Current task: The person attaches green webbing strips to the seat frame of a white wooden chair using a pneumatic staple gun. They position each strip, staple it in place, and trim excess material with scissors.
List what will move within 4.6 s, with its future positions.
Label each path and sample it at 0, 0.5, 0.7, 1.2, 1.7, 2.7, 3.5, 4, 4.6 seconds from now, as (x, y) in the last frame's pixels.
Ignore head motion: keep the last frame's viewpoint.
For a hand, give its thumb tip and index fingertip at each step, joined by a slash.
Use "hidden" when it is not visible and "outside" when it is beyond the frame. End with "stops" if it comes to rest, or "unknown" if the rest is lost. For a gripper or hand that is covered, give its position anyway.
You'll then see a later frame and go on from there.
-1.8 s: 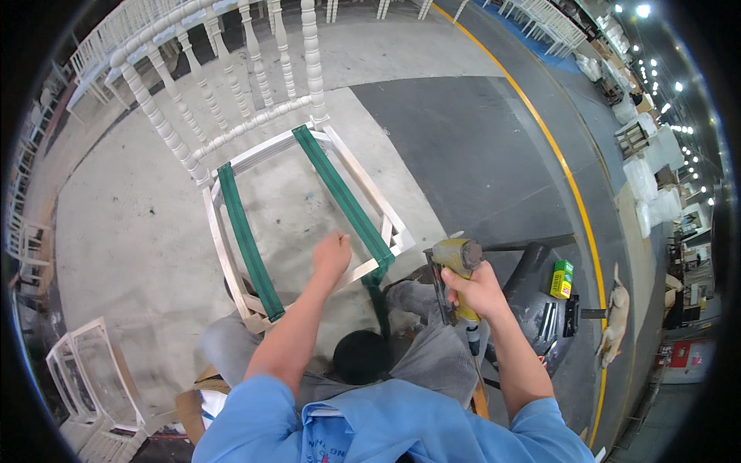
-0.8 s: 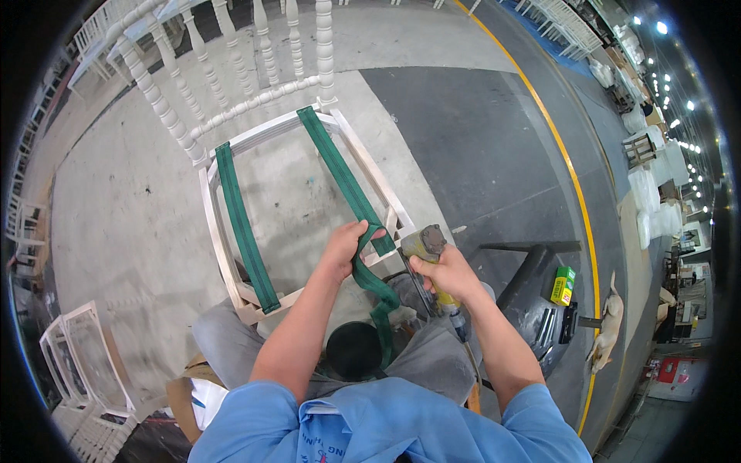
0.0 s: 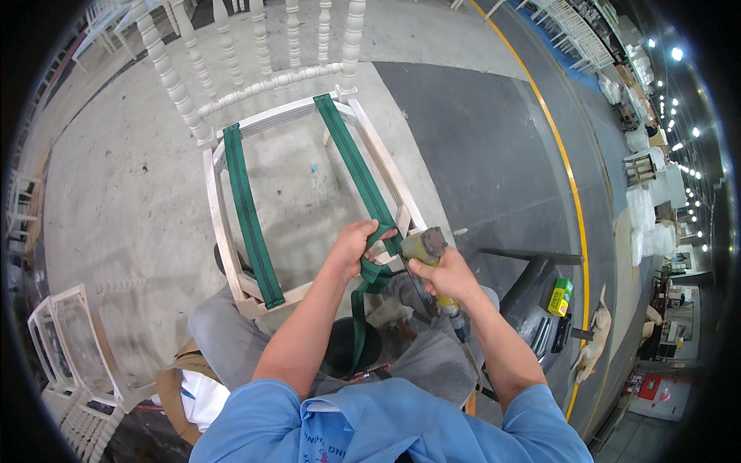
yellow pneumatic staple gun: (426, 257) (500, 273) (564, 318) (524, 343) stops
red-handled scissors: (525, 373) (525, 373) (525, 373) (525, 373) (524, 371) (416, 249) (533, 377) hidden hidden
long green webbing strip: (372, 264) (375, 265) (368, 277) (368, 262) (370, 269) (384, 278) (336, 277) (362, 280) (348, 313)
left hand: (376, 220)/(388, 227) (383, 232)/(386, 235) (388, 249)/(377, 238) (385, 247)/(371, 239) (387, 240)/(381, 247) (392, 251)/(396, 256) (340, 269)/(327, 272) (351, 281)/(350, 282) (311, 315)/(319, 292)
right hand: (410, 262)/(414, 260) (482, 269)/(479, 265) (549, 303)/(543, 303) (513, 337)/(509, 341) (514, 379)/(532, 373) (428, 260)/(420, 242) (525, 376)/(536, 376) outside unknown

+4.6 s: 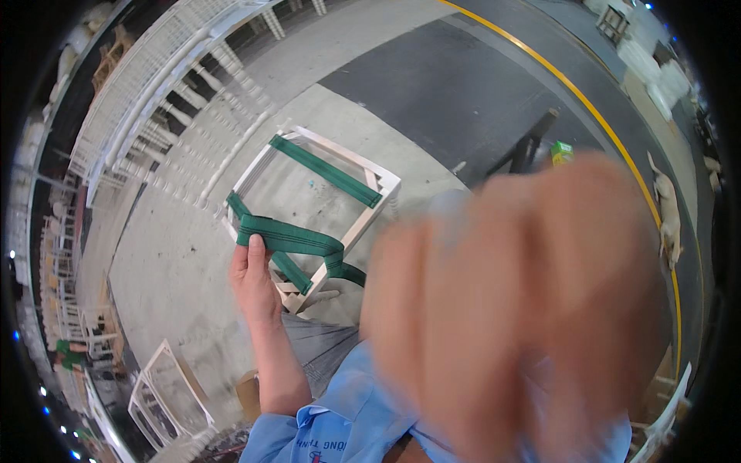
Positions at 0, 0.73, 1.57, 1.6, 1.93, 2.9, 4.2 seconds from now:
long green webbing strip: (289, 237) (253, 265) (313, 252) (311, 250) (340, 245) (358, 235) (322, 261)
left hand: (253, 239)/(260, 227) (191, 277)/(199, 264) (265, 223)/(261, 208) (270, 226)/(267, 210) (348, 257)/(355, 248) (367, 267)/(360, 262) (295, 248)/(302, 245)
right hand: (483, 401)/(440, 405) (325, 278)/(325, 287) (388, 297)/(386, 287) (385, 288)/(383, 277) (336, 222)/(340, 232) (358, 233)/(360, 237) (303, 191)/(298, 188)

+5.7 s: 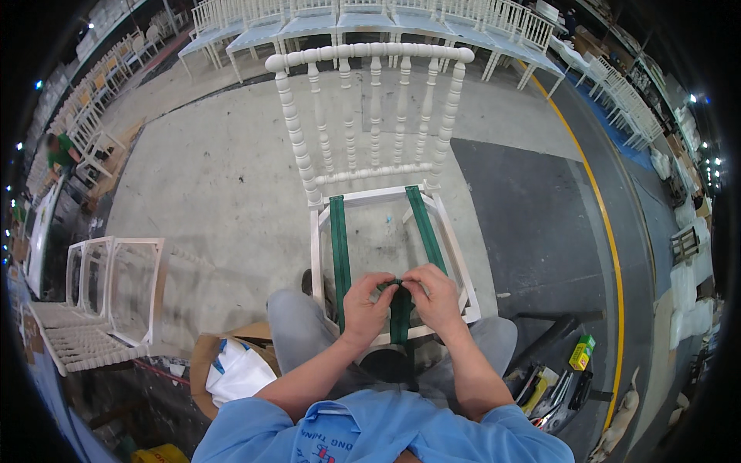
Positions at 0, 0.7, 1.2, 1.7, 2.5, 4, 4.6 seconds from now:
yellow pneumatic staple gun: (538, 387) (538, 387) (538, 387) (538, 387) (552, 369) (393, 198) (389, 199)
long green webbing strip: (399, 310) (388, 260) (390, 259) (390, 261) (390, 264) (390, 261) (395, 265)
left hand: (393, 287)/(390, 277) (374, 218)/(369, 207) (381, 220)/(375, 198) unknown
right hand: (409, 282)/(409, 276) (383, 199)/(383, 198) (381, 194)/(382, 191) (540, 333)/(543, 337) (543, 375)/(557, 360) (385, 198)/(388, 203) (380, 199)/(384, 205)

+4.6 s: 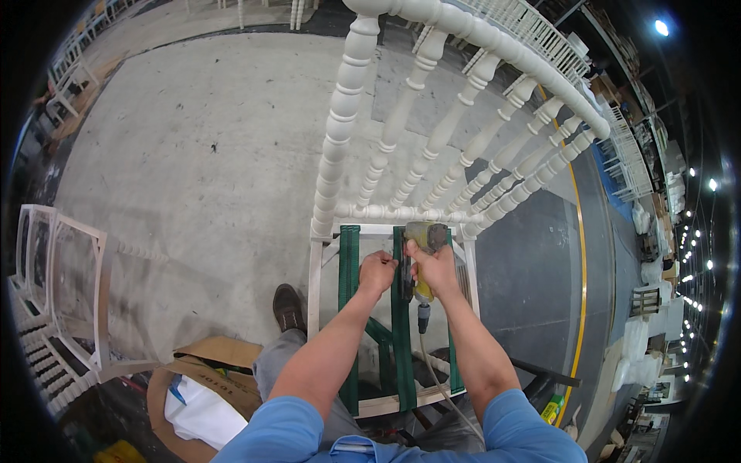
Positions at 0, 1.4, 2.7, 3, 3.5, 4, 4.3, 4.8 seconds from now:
yellow pneumatic staple gun: (424, 250) (577, 378) (515, 439) stops
long green webbing strip: (401, 315) (404, 323) (401, 327) (402, 320) (398, 299) (397, 300) (397, 295) (389, 290)
left hand: (396, 261)/(392, 260) (413, 279)/(416, 286) (405, 369)/(414, 372) (409, 392)/(415, 398) (411, 379)/(389, 362) (410, 377)/(383, 366) (407, 378)/(383, 366) (407, 381)/(384, 372)
right hand: (408, 242)/(410, 250) (575, 367)/(571, 364) (481, 396)/(475, 393) (401, 382)/(400, 387) (383, 377)/(388, 368) (398, 371)/(395, 372) (401, 354)/(387, 363) (387, 336)/(376, 335)

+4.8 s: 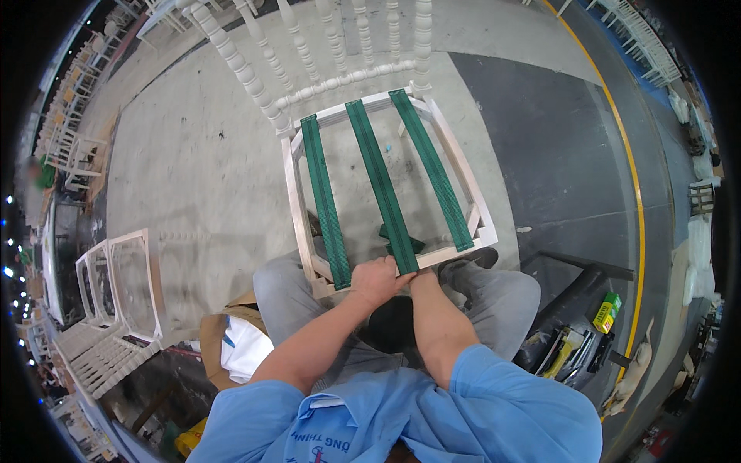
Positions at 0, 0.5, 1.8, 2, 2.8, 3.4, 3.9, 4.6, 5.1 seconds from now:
yellow pneumatic staple gun: (563, 351) (563, 351) (563, 351) (563, 351) (563, 351) (563, 351) (559, 348) (498, 293) (448, 266)
left hand: (413, 274)/(389, 269) (413, 279)/(390, 270) (395, 279)/(397, 264) (404, 256)/(392, 251) (419, 271)/(416, 274) (410, 279)/(406, 271) (420, 249)/(415, 257) (424, 249)/(424, 254) (429, 248)/(431, 254)
right hand: (404, 240)/(392, 241) (400, 254)/(391, 258) (396, 265)/(399, 270) (395, 256)/(397, 261) (417, 234)/(408, 236) (459, 253)/(452, 251) (559, 356)/(565, 356) (485, 298)/(492, 284) (431, 270)/(441, 272)

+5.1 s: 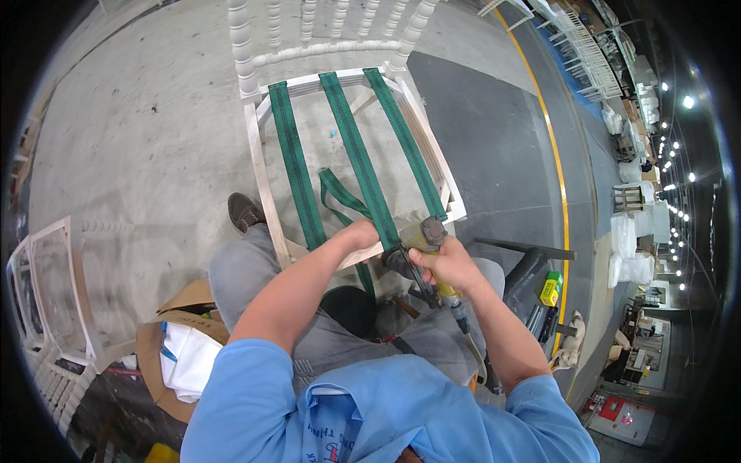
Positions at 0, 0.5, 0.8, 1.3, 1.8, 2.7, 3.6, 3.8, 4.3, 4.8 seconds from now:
yellow pneumatic staple gun: (426, 248) (424, 251) (418, 253) (494, 276) (485, 276) (425, 249) (482, 255) (546, 294) (500, 320) (501, 324)
long green webbing strip: (362, 164) (361, 164) (360, 161) (359, 167) (359, 176) (361, 169) (362, 163) (361, 168) (364, 175) (372, 183)
left hand: (393, 232)/(392, 239) (391, 235)/(389, 243) (388, 234)/(387, 245) (363, 248)/(365, 239) (389, 269)/(383, 258) (367, 213)/(380, 216) (380, 212)/(389, 218) (384, 240)/(382, 239) (375, 242)/(372, 240) (385, 243)/(392, 242)
right hand: (410, 252)/(416, 255) (404, 257)/(411, 259) (401, 260)/(409, 261) (490, 276)/(485, 274) (485, 281)/(479, 277) (408, 254)/(414, 258) (480, 255)/(474, 254) (553, 289)/(545, 288) (515, 318)/(506, 323) (507, 365)/(515, 360)

